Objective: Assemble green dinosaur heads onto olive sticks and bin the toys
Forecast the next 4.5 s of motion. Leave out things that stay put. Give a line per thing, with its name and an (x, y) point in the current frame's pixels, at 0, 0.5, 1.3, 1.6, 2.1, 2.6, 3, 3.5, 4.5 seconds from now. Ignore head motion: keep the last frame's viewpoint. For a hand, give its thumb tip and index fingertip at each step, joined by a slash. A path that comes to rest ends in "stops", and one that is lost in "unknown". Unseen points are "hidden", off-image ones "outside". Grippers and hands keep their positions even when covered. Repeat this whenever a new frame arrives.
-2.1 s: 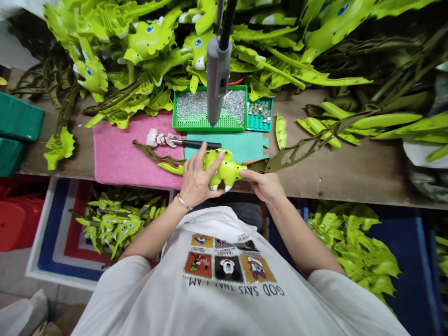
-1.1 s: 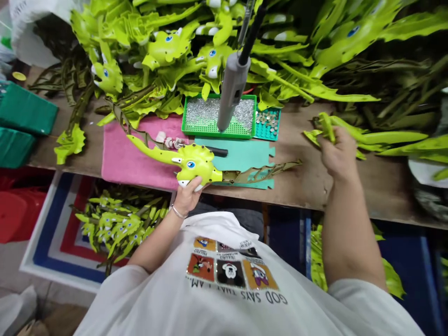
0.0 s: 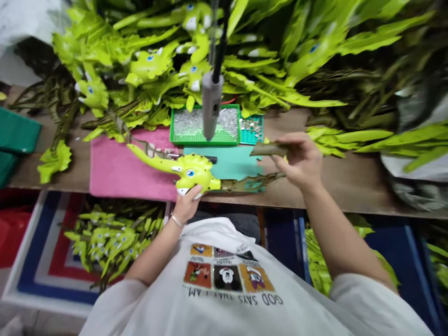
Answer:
green dinosaur head on olive stick: (194, 173) (189, 175) (184, 181) (182, 178) (180, 172) (178, 173) (179, 173) stops
olive plastic handle cover: (269, 148) (215, 188) (210, 190) (220, 189) hidden hidden hidden hidden hidden
curved green plastic shell: (275, 152) (275, 152) (275, 152) (275, 152) (249, 179) (253, 182) (253, 181) (249, 180) (245, 178)
curved green plastic shell: hidden hidden hidden hidden (293, 137) (293, 137) (293, 137) (293, 137) (302, 133)
left hand: (202, 186)/(195, 171) (204, 189)/(197, 178) (215, 215)/(217, 206) (212, 192)/(219, 186) (222, 194)/(219, 174) (225, 199)/(216, 180) (228, 199)/(220, 177) (225, 191)/(222, 177) (224, 190)/(219, 179)
right hand: (269, 157)/(269, 142) (220, 194)/(213, 188) (212, 190)/(211, 184) (275, 149)/(278, 149) (253, 184)/(256, 184) (244, 189)/(254, 177) (246, 190)/(254, 175) (244, 189)/(253, 173) (302, 136)/(304, 133)

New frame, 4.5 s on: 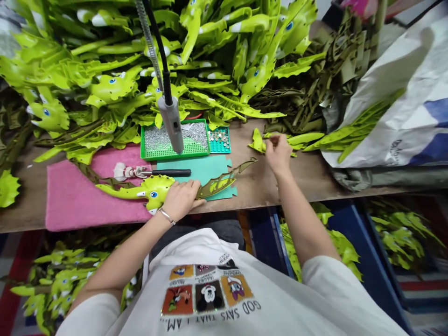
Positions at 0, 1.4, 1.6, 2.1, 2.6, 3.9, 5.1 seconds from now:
green dinosaur head on olive stick: (158, 191) (160, 190) (159, 190) (145, 194) (138, 185) (138, 187) (187, 185)
olive plastic handle cover: hidden hidden hidden hidden hidden (174, 187) (216, 183)
curved green plastic shell: (259, 141) (207, 191) (208, 191) (203, 192) (213, 183) hidden (241, 169)
left hand: (201, 200)/(195, 191) (198, 198)/(200, 179) (198, 197)/(201, 181) (194, 193)/(196, 178) (196, 192)/(191, 183) (217, 191)/(219, 186) (168, 174)/(167, 172)
right hand: (261, 143)/(263, 140) (210, 195)/(207, 191) (210, 195)/(205, 192) (206, 194)/(196, 190) (218, 188)/(217, 175) (222, 190)/(221, 187) (217, 153)/(207, 148)

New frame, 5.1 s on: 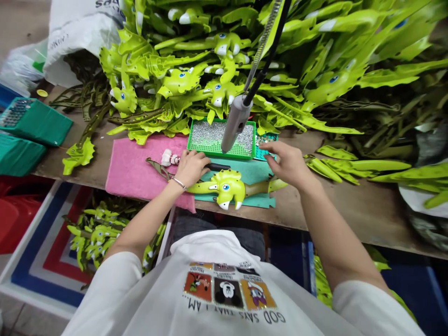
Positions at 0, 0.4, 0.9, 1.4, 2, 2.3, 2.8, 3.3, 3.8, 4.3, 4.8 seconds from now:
bunch of small screws: hidden hidden (240, 161) (236, 179) (227, 198) (222, 197) (219, 199) (205, 201) (201, 202) (190, 200) (195, 201)
left hand: (208, 167)/(208, 165) (228, 166)/(231, 163) (238, 156)/(243, 153) (227, 176)/(237, 169) (220, 196)/(227, 191) (216, 195)/(223, 188) (212, 196)/(221, 190) (201, 196)/(209, 187) (197, 196)/(204, 188) (185, 198)/(191, 185) (191, 199)/(196, 187)
right hand: (266, 157)/(255, 151) (243, 138)/(237, 141) (247, 159)/(241, 158) (246, 179)/(245, 172) (236, 195)/(242, 188) (242, 181)/(249, 175) (228, 199)/(225, 198) (220, 188)/(220, 186) (210, 197)/(210, 195) (203, 190)/(206, 185) (202, 197)/(205, 196)

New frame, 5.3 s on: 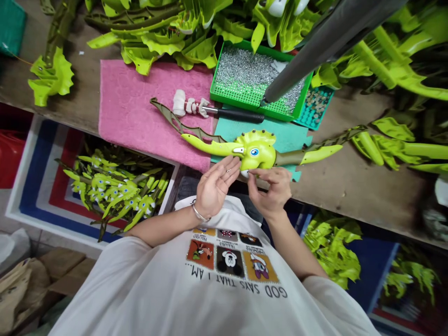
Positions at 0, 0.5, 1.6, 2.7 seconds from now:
bunch of small screws: (224, 174) (218, 172) (174, 162) hidden
left hand: (223, 167)/(233, 157) (212, 163)/(224, 151) (167, 154)/(169, 135) (286, 164)/(291, 143)
right hand: (252, 173)/(259, 179) (225, 168)/(231, 167) (190, 136)/(190, 135) (303, 161)/(320, 164)

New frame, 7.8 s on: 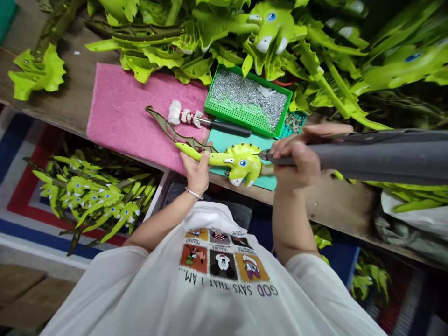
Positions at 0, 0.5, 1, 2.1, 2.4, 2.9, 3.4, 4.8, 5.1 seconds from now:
green dinosaur head on olive stick: (243, 162) (244, 162) (243, 160) (241, 158) (239, 157) (238, 153) (231, 155) (206, 156) (208, 154)
olive plastic handle cover: (267, 170) (268, 169) (272, 167) (271, 167) hidden hidden hidden (236, 167) (236, 167)
curved green plastic shell: hidden hidden (292, 167) (289, 168) hidden hidden hidden (261, 168) (260, 168)
gray electric screwdriver: (364, 157) (335, 142) (390, 171) (383, 184) (331, 184) (290, 178) (344, 172) (307, 76) (308, 73)
left hand: (210, 150)/(192, 145) (211, 150)/(191, 143) (210, 145)/(189, 136) (196, 147)/(183, 145) (237, 182)/(225, 164) (232, 172)/(226, 167) (224, 172)/(219, 164) (176, 152)/(196, 131) (214, 169)/(210, 131)
right hand: (291, 147)/(281, 155) (276, 144)/(282, 141) (337, 155)/(320, 168) (321, 167)/(308, 172) (263, 178)/(254, 184) (236, 176)/(244, 166) (264, 177)/(268, 154) (270, 73)/(278, 84) (273, 69)/(282, 74)

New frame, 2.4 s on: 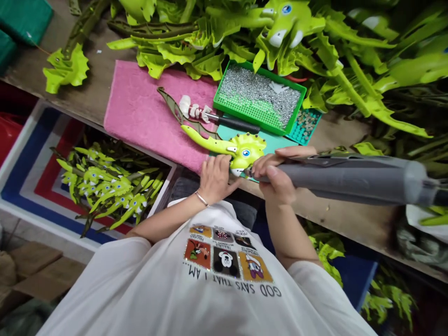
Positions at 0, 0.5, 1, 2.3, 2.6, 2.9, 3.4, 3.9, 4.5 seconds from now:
green dinosaur head on olive stick: (246, 152) (245, 149) (237, 150) (212, 149) (214, 148) (218, 148) (218, 147) (212, 148) (202, 139)
olive plastic handle cover: hidden hidden hidden (241, 162) (242, 162) (241, 161) (234, 160) (234, 162) (225, 157)
curved green plastic shell: hidden hidden hidden (267, 164) (266, 163) (265, 163) (259, 166) (253, 168) (251, 160)
gray electric screwdriver: (339, 177) (296, 172) (353, 163) (322, 67) (323, 63) (367, 91) (302, 163) (338, 141) (312, 63)
left hand: (242, 177)/(231, 159) (237, 167)/(232, 163) (229, 167)/(225, 158) (183, 144)/(203, 124) (219, 163)/(217, 124) (227, 168)/(230, 131) (231, 166)/(230, 130) (218, 168)/(223, 129) (218, 164)/(213, 120)
right hand: (267, 170)/(258, 177) (240, 168)/(249, 159) (267, 167)/(273, 146) (282, 64)/(290, 77) (285, 59)/(295, 66) (296, 94)/(303, 90) (239, 161)/(249, 153) (250, 149)/(258, 131) (273, 60)/(279, 69)

